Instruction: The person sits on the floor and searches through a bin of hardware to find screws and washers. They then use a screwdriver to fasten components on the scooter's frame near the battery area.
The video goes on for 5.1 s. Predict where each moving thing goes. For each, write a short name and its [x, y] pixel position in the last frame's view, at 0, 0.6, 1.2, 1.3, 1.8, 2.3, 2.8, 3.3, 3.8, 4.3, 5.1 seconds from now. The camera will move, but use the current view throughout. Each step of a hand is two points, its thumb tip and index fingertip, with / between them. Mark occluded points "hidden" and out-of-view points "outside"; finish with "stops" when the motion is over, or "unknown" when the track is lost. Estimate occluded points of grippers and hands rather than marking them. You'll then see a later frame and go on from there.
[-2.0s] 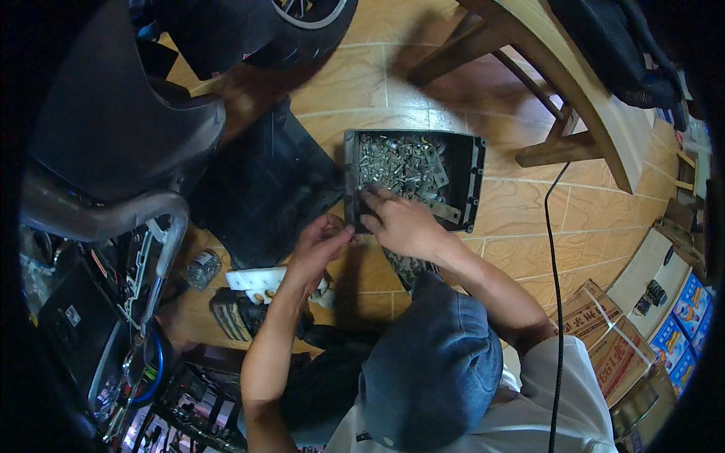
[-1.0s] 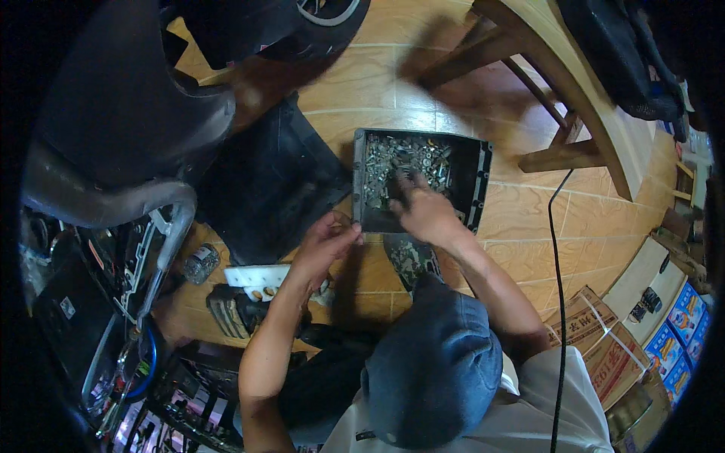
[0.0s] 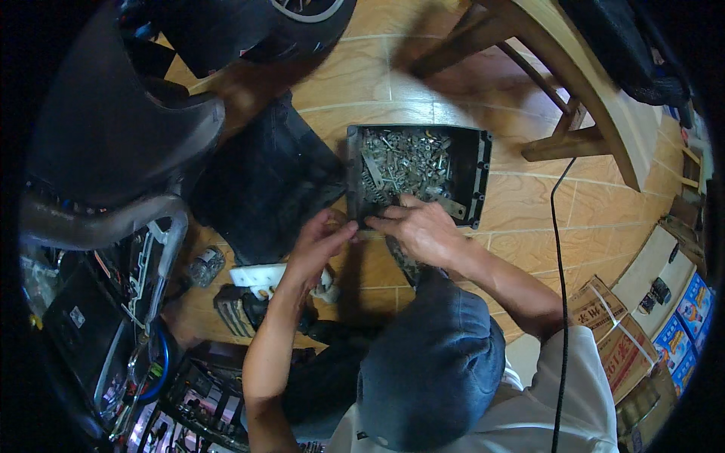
dark plastic bin of hardware: [417, 177] [392, 156] [382, 158] [383, 158] [382, 155] [381, 158] [385, 152] stops
short metal bolt: hidden hidden hidden hidden hidden hidden [351, 225] [353, 192] [356, 191] [361, 201] [362, 202]
short metal bolt: hidden hidden hidden hidden hidden hidden [362, 154] [369, 184] [372, 187] [397, 177] [380, 195]
left hand: [354, 226]/[348, 225] [356, 227]/[352, 219] [359, 223]/[357, 219] [359, 223]/[358, 218] [359, 221]/[359, 215] [361, 221]/[358, 218] [355, 231]/[354, 228] [359, 206]/[346, 179] [362, 204]/[352, 180] [365, 212]/[351, 196] [363, 214]/[352, 198]
right hand: [399, 235]/[377, 220] [447, 223]/[439, 213] [403, 157]/[390, 127] [403, 161]/[390, 132] [381, 177]/[374, 163] [377, 159]/[381, 157] [363, 159]/[364, 154] [377, 174]/[371, 183] [384, 183]/[364, 181] [405, 173]/[383, 184] [394, 183]/[364, 185]

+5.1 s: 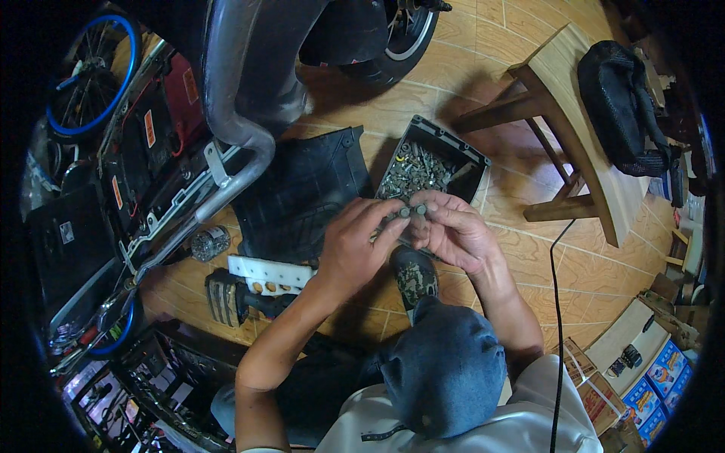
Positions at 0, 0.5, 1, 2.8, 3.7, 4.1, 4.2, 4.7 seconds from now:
short metal bolt: [420, 210] [419, 211] [423, 210] [427, 226] hidden hidden hidden hidden
left hand: [402, 222]/[398, 206] [401, 221]/[399, 204] [402, 224]/[398, 207] [524, 426]/[507, 418] [338, 273]/[338, 265] [342, 278]/[342, 275] [344, 277]/[344, 275] [346, 274]/[348, 271]
right hand: [434, 203]/[410, 199] [434, 204]/[409, 200] [435, 206]/[414, 196] [425, 233]/[424, 223] [420, 209]/[414, 184] [426, 198]/[430, 180] [418, 215]/[422, 208] [405, 229]/[400, 212]

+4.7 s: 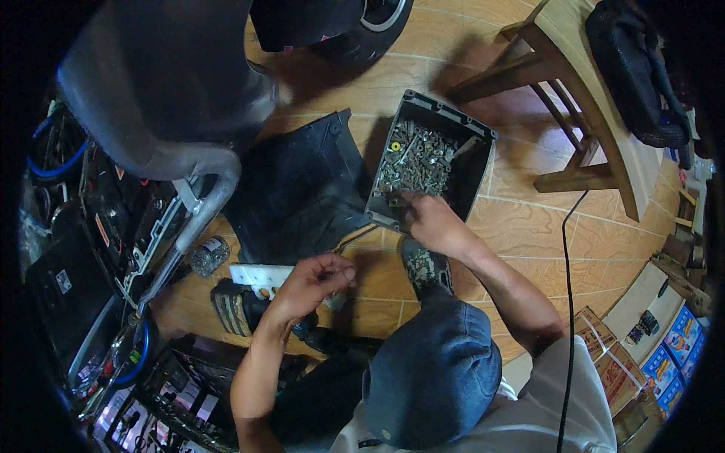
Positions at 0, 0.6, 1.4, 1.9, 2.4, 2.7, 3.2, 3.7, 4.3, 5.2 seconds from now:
left hand: [351, 275]/[354, 271] [353, 273]/[356, 269] [357, 271]/[360, 267] [356, 267]/[359, 262] [359, 266]/[361, 261] [358, 265]/[361, 261] [361, 262]/[364, 259] stops
right hand: [410, 217]/[402, 197] [423, 159]/[446, 138] [392, 183]/[403, 165] [377, 214]/[380, 206] [384, 192]/[394, 177] [378, 205]/[382, 190] [377, 216]/[378, 193] [381, 221]/[385, 196] [385, 194]/[396, 171] [385, 198]/[398, 169]

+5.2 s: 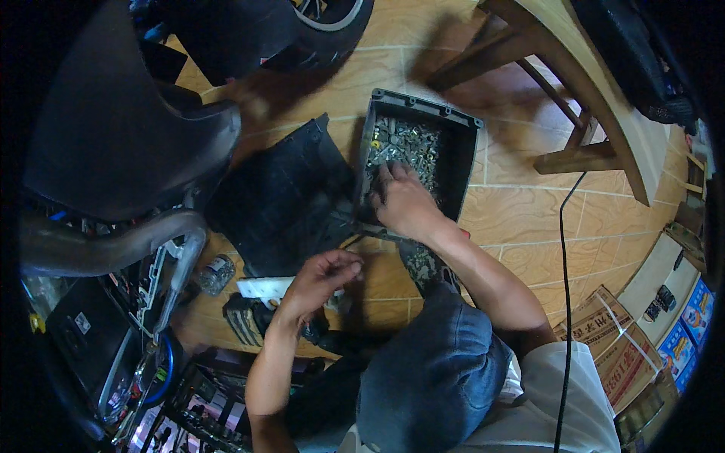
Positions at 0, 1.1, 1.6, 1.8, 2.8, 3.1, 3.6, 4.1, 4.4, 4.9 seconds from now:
left hand: [356, 267]/[361, 262] [360, 267]/[363, 261] [357, 268]/[360, 262] [358, 268]/[361, 263] [360, 269]/[364, 263] [363, 268]/[366, 262] [353, 254]/[359, 250] [357, 248]/[366, 236] [359, 248]/[372, 237] [352, 246]/[359, 240]
right hand: [375, 201]/[386, 168] [383, 200]/[396, 177] [374, 209]/[378, 178] [379, 178]/[381, 140] [402, 181]/[399, 151] [418, 200]/[412, 170] [408, 194]/[400, 161] [401, 171]/[397, 133] [405, 206]/[400, 175] [395, 193]/[402, 157]

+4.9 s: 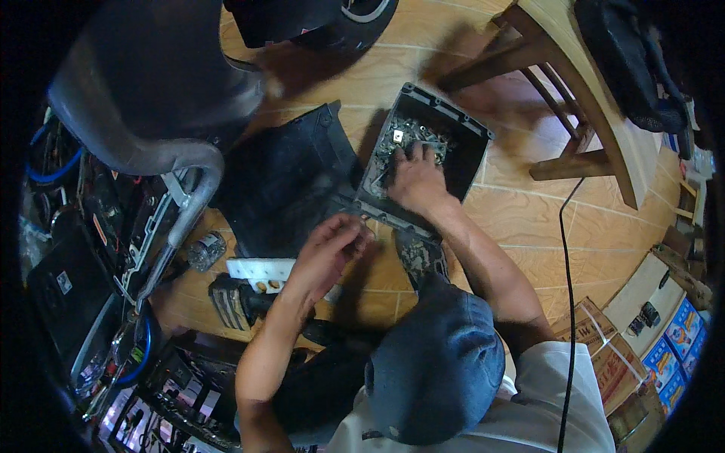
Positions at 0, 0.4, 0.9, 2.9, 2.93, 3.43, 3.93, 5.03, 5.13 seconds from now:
left hand: [354, 226]/[361, 221] [349, 223]/[353, 223] [351, 218]/[355, 221] [365, 183]/[359, 203] [365, 183]/[359, 203] [365, 183]/[360, 201] [360, 187]/[362, 200] [366, 200]/[379, 189] [367, 201]/[379, 189]
right hand: [397, 183]/[407, 150] [392, 178]/[411, 145] [381, 202]/[382, 179] [398, 175]/[391, 157] [394, 171]/[384, 152] [424, 190]/[430, 183] [401, 137]/[402, 138] [398, 203]/[391, 190] [401, 203]/[396, 192]

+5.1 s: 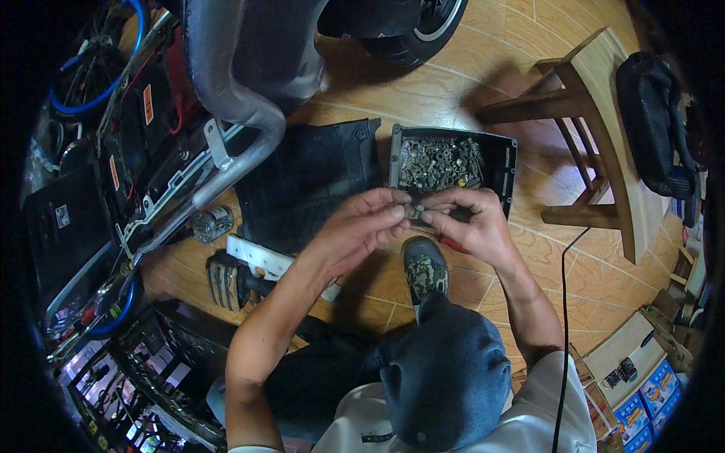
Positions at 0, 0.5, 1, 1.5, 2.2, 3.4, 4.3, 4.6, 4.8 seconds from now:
short metal bolt: [409, 211] [407, 212] [407, 218] [413, 230] [338, 227] hidden hidden hidden hidden
short metal bolt: [418, 212] [416, 215] [417, 220] [430, 235] [362, 226] hidden hidden hidden hidden
left hand: [397, 208]/[409, 200] [395, 215]/[406, 203] [396, 217]/[406, 209] [400, 222]/[411, 224] [329, 224]/[340, 218] [254, 160]/[282, 154] [251, 156]/[284, 151] [256, 154]/[285, 146] [257, 153]/[285, 145]
right hand: [427, 217]/[424, 205] [421, 225]/[426, 193] [424, 228]/[426, 197] [438, 239]/[433, 224] [365, 226]/[358, 209] [225, 112]/[221, 103] [229, 118]/[220, 101] [224, 115]/[228, 103] [226, 112]/[235, 102]

